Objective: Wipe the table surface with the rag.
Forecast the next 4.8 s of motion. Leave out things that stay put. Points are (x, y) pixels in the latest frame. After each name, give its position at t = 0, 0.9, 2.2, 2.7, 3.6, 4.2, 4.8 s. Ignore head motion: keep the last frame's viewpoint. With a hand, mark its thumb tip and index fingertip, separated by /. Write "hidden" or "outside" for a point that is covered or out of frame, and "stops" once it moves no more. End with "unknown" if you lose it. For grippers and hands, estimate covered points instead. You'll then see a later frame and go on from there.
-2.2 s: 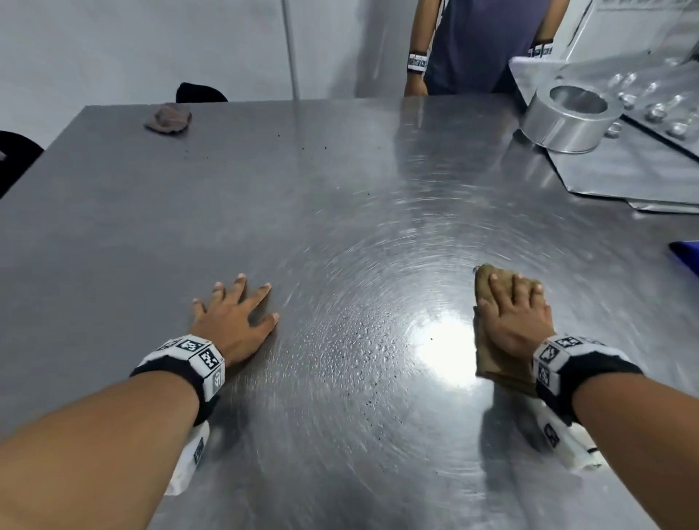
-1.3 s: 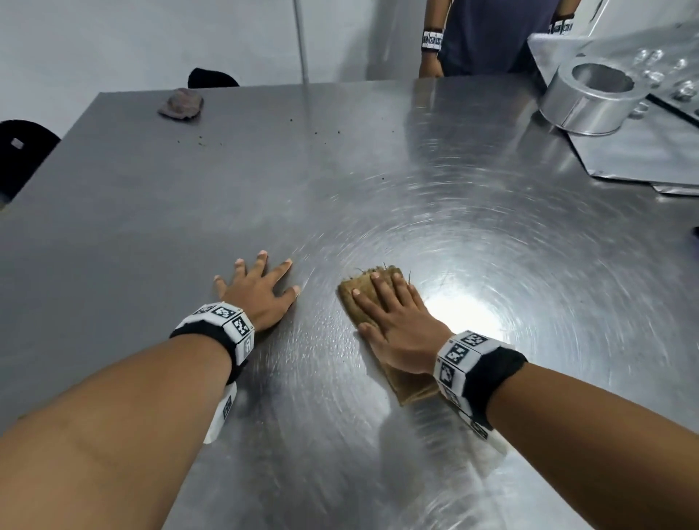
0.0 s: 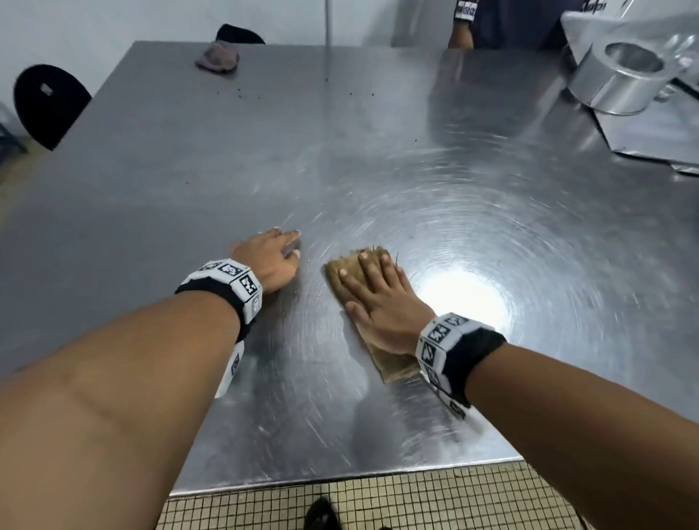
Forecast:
brown folded rag: (377, 311) (426, 258) (485, 340) (447, 388) (592, 331) (561, 413) (685, 345)
left hand: (295, 249)/(297, 227) (230, 310)/(216, 277) (329, 339)/(319, 301) (331, 338)/(318, 303) (441, 352)/(416, 310) (453, 357)/(428, 314) (525, 356)/(494, 313)
right hand: (348, 301)/(343, 267) (394, 241)/(407, 216) (458, 319)/(464, 283) (425, 395)/(416, 346) (564, 309)/(575, 280) (542, 419)/(528, 367) (660, 322)/(664, 293)

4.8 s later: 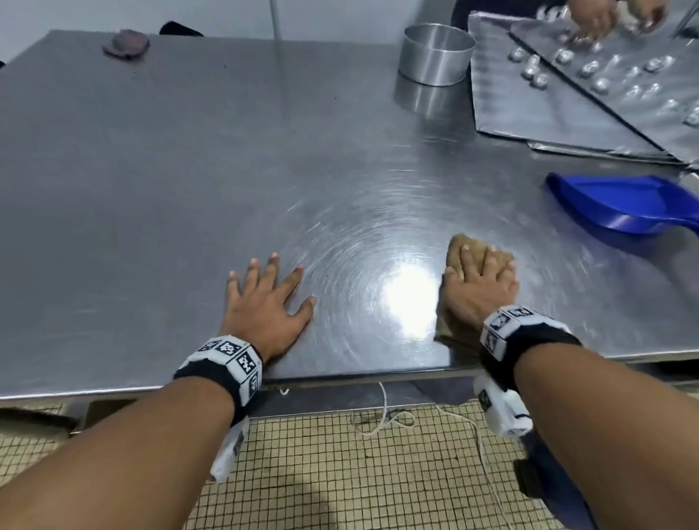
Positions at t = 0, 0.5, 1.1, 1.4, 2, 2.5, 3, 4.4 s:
brown folded rag: (475, 292) (374, 313) (542, 293) (491, 238) (368, 268) (436, 229) (392, 187) (348, 247)
left hand: (311, 296)/(298, 261) (311, 291)/(300, 258) (311, 292)/(299, 260) (312, 292)/(300, 259) (312, 291)/(302, 257) (311, 285)/(303, 253) (311, 286)/(300, 252) (279, 293)/(271, 259)
right hand: (449, 269)/(466, 246) (354, 308)/(353, 272) (513, 267)/(520, 243) (470, 217)/(482, 200) (345, 267)/(339, 237) (416, 210)/(419, 190) (367, 177)/(374, 158) (320, 234)/(324, 209)

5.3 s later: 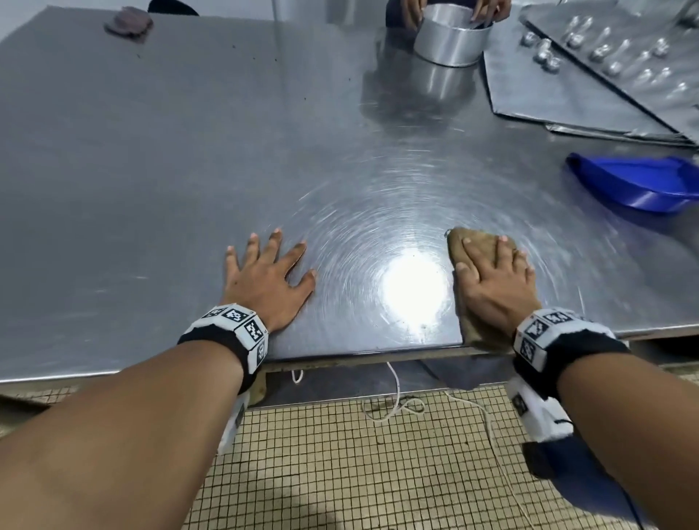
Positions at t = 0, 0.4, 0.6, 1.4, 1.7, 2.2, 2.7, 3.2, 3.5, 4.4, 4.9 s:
brown folded rag: (484, 286) (430, 263) (368, 284) (525, 307) (481, 293) (386, 336) (444, 322) (401, 313) (320, 340) (382, 334) (322, 335)
left hand: (313, 270)/(300, 237) (314, 269)/(302, 236) (313, 270)/(301, 236) (311, 269)/(299, 239) (312, 269)/(300, 240) (303, 279)/(296, 251) (218, 314)/(214, 279) (216, 312)/(215, 274) (219, 310)/(217, 273) stops
right hand: (458, 265)/(464, 239) (400, 243)/(404, 218) (346, 276)/(345, 244) (505, 289)/(508, 259) (459, 269)/(466, 242) (376, 339)/(373, 297) (425, 306)/(441, 273) (354, 288)/(365, 255) (271, 341)/(284, 291) (360, 382)/(358, 310) (293, 382)/(288, 304)

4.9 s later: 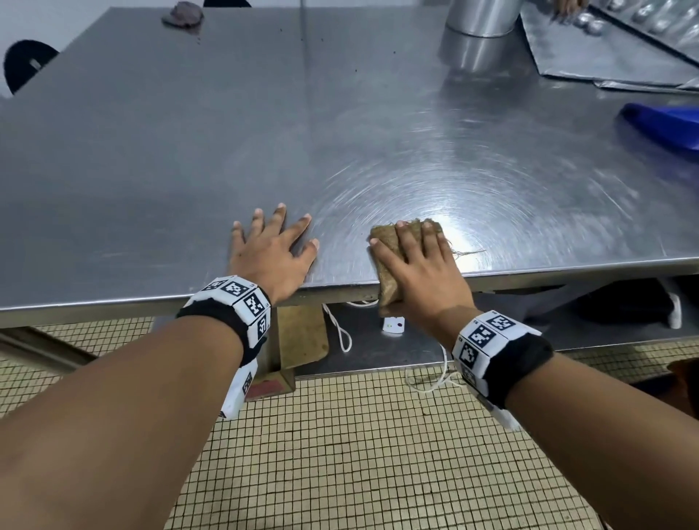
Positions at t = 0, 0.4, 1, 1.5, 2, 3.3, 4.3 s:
brown folded rag: (406, 266) (367, 269) (363, 201) (356, 247) (364, 249) (349, 281) (302, 275)
left hand: (315, 239)/(306, 212) (313, 239)/(306, 211) (301, 241)/(300, 216) (279, 238)/(278, 217) (272, 238)/(273, 214) (263, 239)/(267, 216) (245, 237)/(245, 213)
right hand: (379, 311)/(374, 238) (356, 309)/(337, 255) (370, 216)/(346, 181) (331, 232)/(334, 220) (324, 263)/(329, 228) (335, 330)/(323, 255) (264, 311)/(273, 253)

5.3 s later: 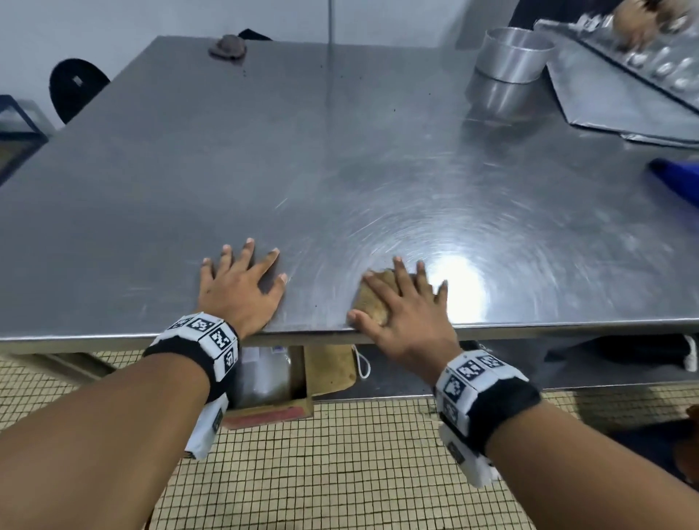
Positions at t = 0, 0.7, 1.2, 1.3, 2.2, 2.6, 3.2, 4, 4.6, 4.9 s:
brown folded rag: (393, 299) (454, 253) (550, 289) (583, 281) (581, 288) outside (628, 245) outside outside outside
left hand: (284, 273)/(275, 246) (388, 263)/(369, 234) (385, 263)/(369, 237) (385, 263)/(369, 236) (513, 267)/(489, 241) (588, 270)/(558, 244) (586, 269)/(559, 241) (624, 259)/(592, 232) (644, 254)/(611, 230) (644, 255)/(611, 230)
right hand: (363, 309)/(377, 268) (421, 246)/(435, 220) (526, 290)/(528, 258) (555, 278)/(561, 251) (565, 300)/(552, 264) (690, 269)/(690, 247) (605, 243)/(600, 219) outside (679, 231)/(674, 212) (692, 278)/(663, 246)

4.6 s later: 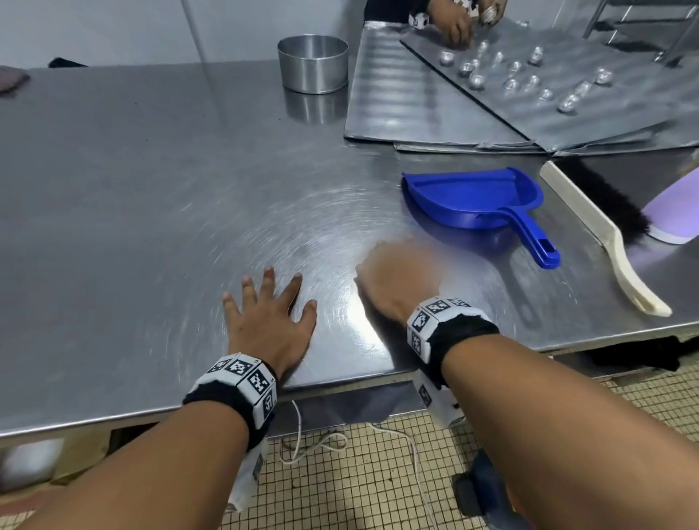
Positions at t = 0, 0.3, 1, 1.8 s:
brown folded rag: (395, 273) (361, 316) (405, 314) (407, 309)
left hand: (312, 300)/(296, 270) (312, 300)/(296, 270) (353, 289)/(345, 256) (404, 330)/(394, 270)
right hand: (357, 267)/(377, 239) (324, 333)/(326, 289) (396, 291)/(390, 262) (415, 340)/(411, 284)

